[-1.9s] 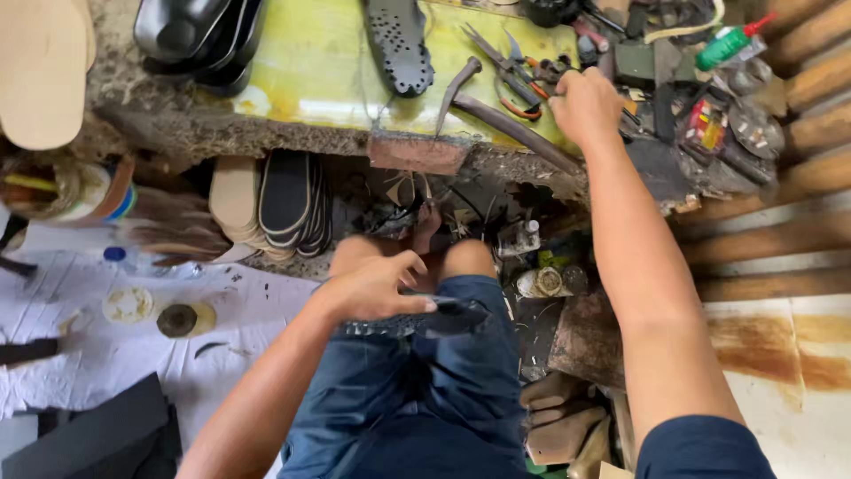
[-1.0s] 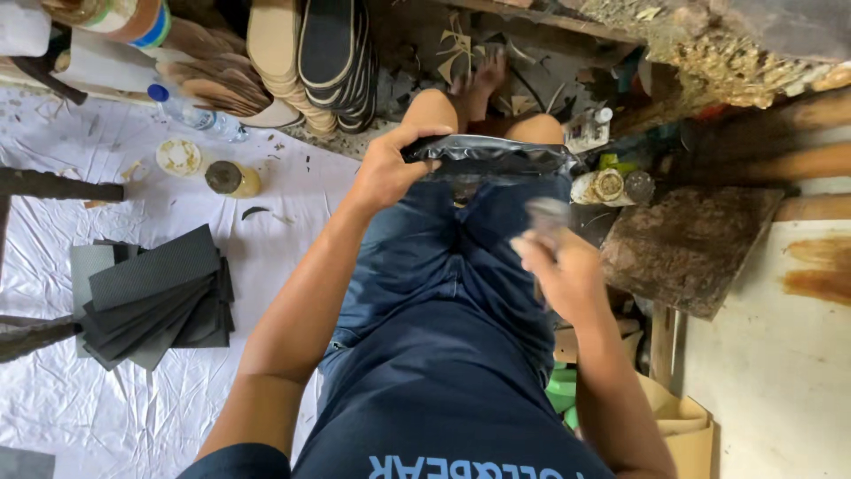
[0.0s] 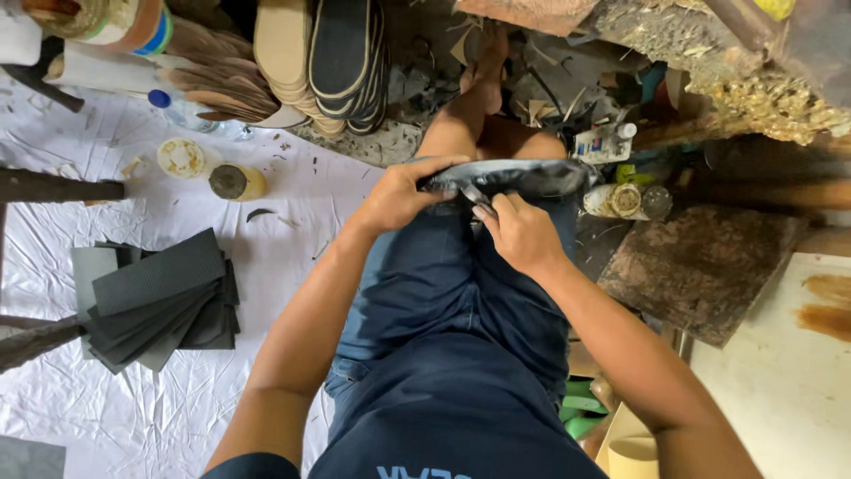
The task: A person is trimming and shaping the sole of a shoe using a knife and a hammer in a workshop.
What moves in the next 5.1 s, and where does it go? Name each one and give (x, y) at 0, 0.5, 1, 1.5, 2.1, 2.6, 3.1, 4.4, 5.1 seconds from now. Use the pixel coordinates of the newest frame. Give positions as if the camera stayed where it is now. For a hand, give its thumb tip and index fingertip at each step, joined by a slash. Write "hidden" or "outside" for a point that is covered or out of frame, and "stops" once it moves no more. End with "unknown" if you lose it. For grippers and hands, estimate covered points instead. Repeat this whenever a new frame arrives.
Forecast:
black perforated shoe on a last: (505, 178) (516, 182) (517, 186) (509, 191) (505, 192) (505, 196) (522, 196) (531, 202) (517, 208)
metal lasting pliers: (481, 201) (473, 214) (495, 213) (522, 210) (525, 197) (522, 211) (571, 214) (549, 216) (539, 222)
left hand: (458, 195)/(466, 160) (471, 172)/(466, 165) (469, 197)/(460, 177) (487, 192)/(477, 175) (500, 179)/(491, 168) (507, 181)/(498, 172) (517, 189)/(491, 181) (533, 194)/(497, 194) (544, 191)/(528, 190)
right hand: (481, 214)/(496, 209) (475, 223)/(490, 227) (502, 223)/(522, 222) (517, 221)/(539, 230) (522, 208)/(541, 231) (517, 220)/(536, 231) (569, 232)/(579, 238) (548, 228)/(565, 234) (532, 231)/(546, 248)

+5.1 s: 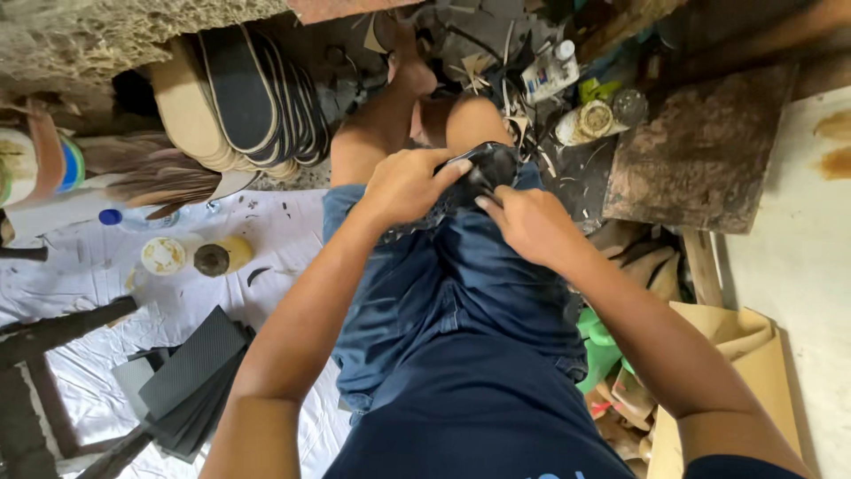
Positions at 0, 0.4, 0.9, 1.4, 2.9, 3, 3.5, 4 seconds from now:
black perforated shoe on a last: (452, 190) (457, 184) (440, 176) (429, 188) (419, 173) (417, 172) (410, 166) (420, 164)
metal lasting pliers: (487, 192) (553, 184) (466, 128) (468, 129) (438, 225) (412, 248) (389, 195) (397, 201)
left hand: (467, 164)/(458, 166) (467, 169)/(455, 166) (445, 176)/(430, 172) (415, 191)/(407, 170) (380, 197)/(369, 171) (371, 197)/(367, 172) (362, 188)/(359, 168) (363, 188)/(362, 174)
right hand: (481, 204)/(505, 214) (537, 195)/(555, 230) (469, 160)/(483, 156) (466, 167)/(482, 146) (433, 251)/(430, 257) (400, 268)/(420, 282) (387, 210)/(402, 204) (395, 221)/(415, 215)

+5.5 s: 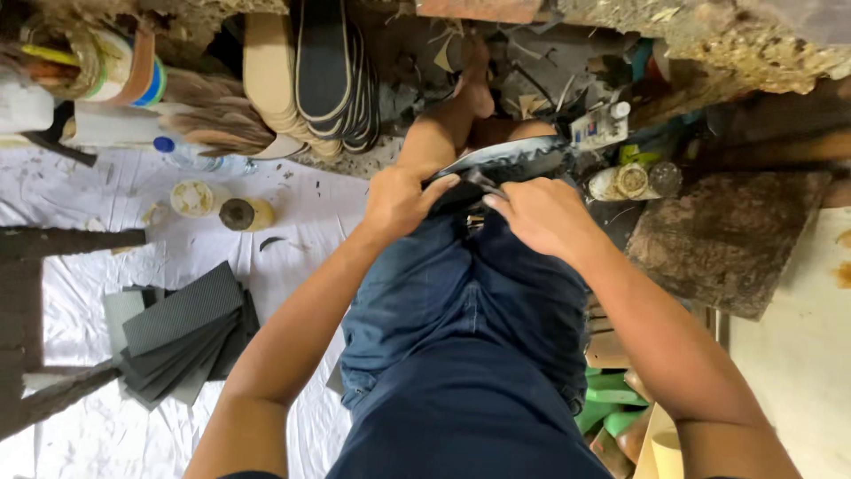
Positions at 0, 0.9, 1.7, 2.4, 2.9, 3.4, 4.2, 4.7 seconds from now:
metal lasting pliers: (491, 189) (509, 193) (501, 190) (517, 190) (524, 202) (534, 187) (540, 183) (533, 182)
left hand: (453, 178)/(448, 173) (468, 174)/(448, 172) (470, 167)/(475, 143) (485, 179)/(458, 173) (504, 176)/(479, 160) (506, 169)/(477, 162) (512, 172)/(482, 162) (520, 161)/(489, 158)
right hand: (491, 205)/(515, 213) (509, 207)/(529, 209) (506, 206)/(519, 205) (523, 197)/(544, 202) (526, 217)/(544, 225) (528, 197)/(550, 198) (539, 196)/(564, 201) (529, 199)/(552, 202)

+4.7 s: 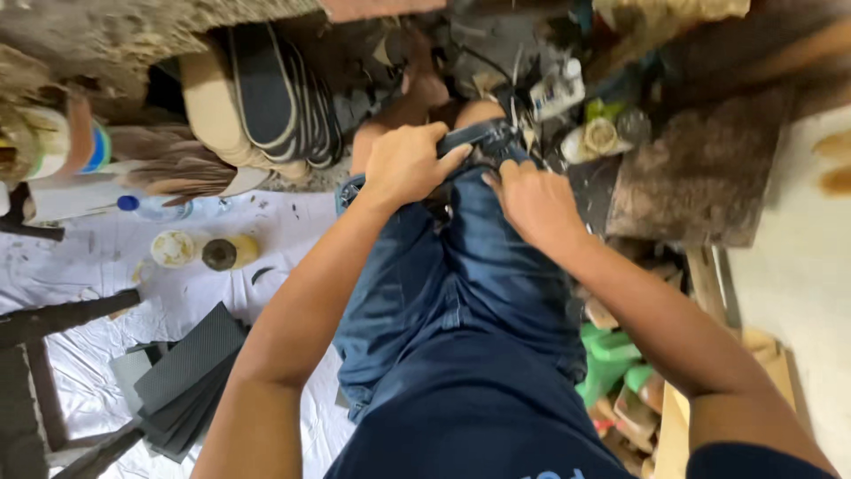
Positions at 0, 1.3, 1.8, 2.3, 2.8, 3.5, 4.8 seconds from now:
black perforated shoe on a last: (452, 152) (462, 156) (441, 182) (469, 168) (460, 138) (474, 157) (453, 191)
metal lasting pliers: (489, 166) (508, 166) (505, 167) (498, 130) (603, 81) (516, 143) (497, 146)
left hand: (468, 149)/(440, 152) (483, 155)/(448, 155) (484, 147)/(455, 160) (483, 181)/(461, 161) (473, 120)/(464, 108) (481, 158)/(471, 125) (468, 139)/(464, 134)
right hand: (488, 184)/(512, 183) (501, 178)/(523, 186) (489, 181)/(520, 212) (504, 163)/(516, 140) (553, 117)/(565, 114) (514, 160)/(544, 158) (490, 162)/(514, 165)

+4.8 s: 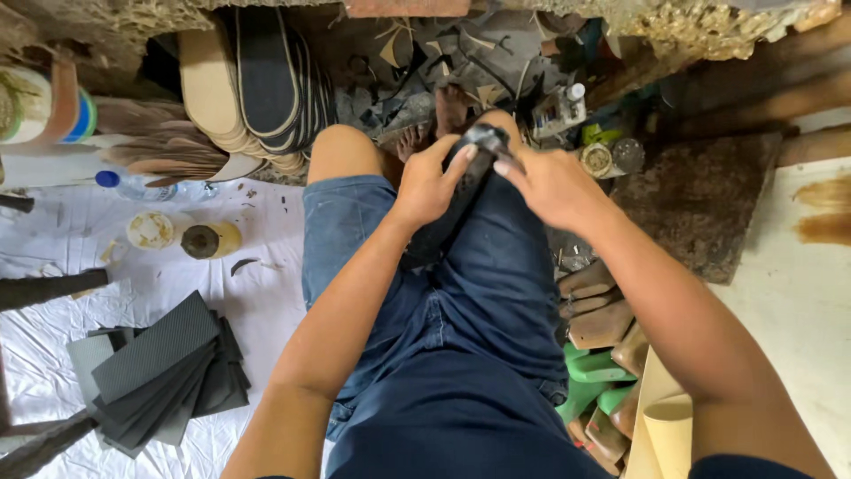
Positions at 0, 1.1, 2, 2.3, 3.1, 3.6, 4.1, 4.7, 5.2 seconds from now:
metal lasting pliers: (503, 156) (497, 171) (510, 168) (513, 174) (520, 176) (510, 178) (501, 193) (508, 186) (518, 183)
left hand: (476, 147)/(470, 141) (482, 154)/(480, 153) (486, 153)/(479, 147) (496, 158)/(488, 152) (494, 156)/(487, 155) (493, 152)/(490, 151) (496, 161)/(489, 154) (497, 156)/(495, 148) (495, 155)/(494, 144)
right hand: (495, 172)/(517, 177) (495, 185)/(525, 186) (511, 182)/(535, 184) (512, 189)/(531, 189) (520, 190)/(540, 193) (509, 194)/(528, 198) (496, 207)/(517, 218) (499, 194)/(511, 213) (518, 202)/(527, 226)

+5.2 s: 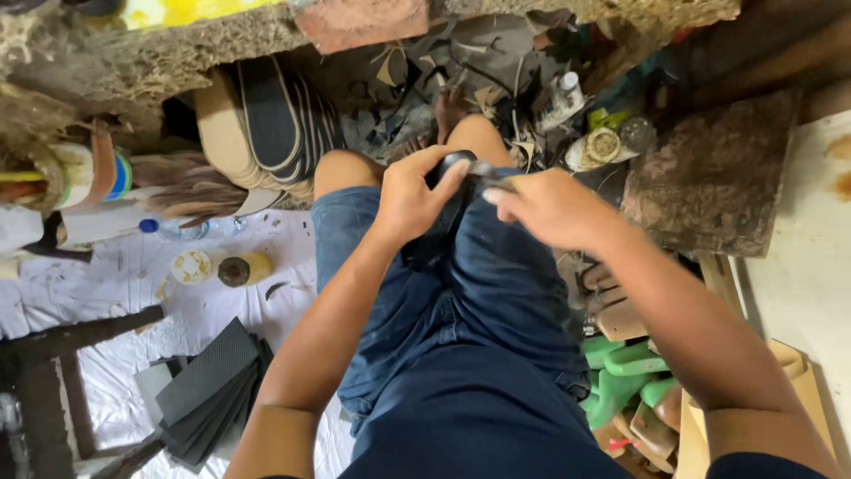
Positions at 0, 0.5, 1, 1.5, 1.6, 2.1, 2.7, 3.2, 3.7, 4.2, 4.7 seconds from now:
black perforated shoe on a last: (448, 213) (433, 215) (430, 226) (404, 219) (393, 211) (389, 219) (386, 222) (396, 221) (375, 221) (381, 229) (381, 224)
metal lasting pliers: (495, 182) (464, 202) (476, 204) (426, 193) (413, 186) (404, 208) (404, 195) (412, 195) (390, 223) (389, 237) (387, 240)
left hand: (466, 159)/(466, 148) (442, 172)/(443, 155) (444, 190)/(439, 173) (407, 172)/(402, 159) (390, 166)/(383, 154) (372, 182)/(369, 170) (369, 184)/(365, 174) (382, 199)/(375, 191) (360, 214)/(356, 199) (362, 229)/(360, 215) (352, 231)/(354, 218)
right hand: (496, 201)/(511, 222) (454, 207)/(466, 225) (470, 217)/(486, 236) (417, 202)/(434, 216) (402, 195)/(422, 209) (401, 224)/(442, 233) (397, 207)/(421, 216) (416, 218)/(458, 234) (385, 237)/(407, 245) (384, 253)/(425, 256) (384, 252)/(405, 255)

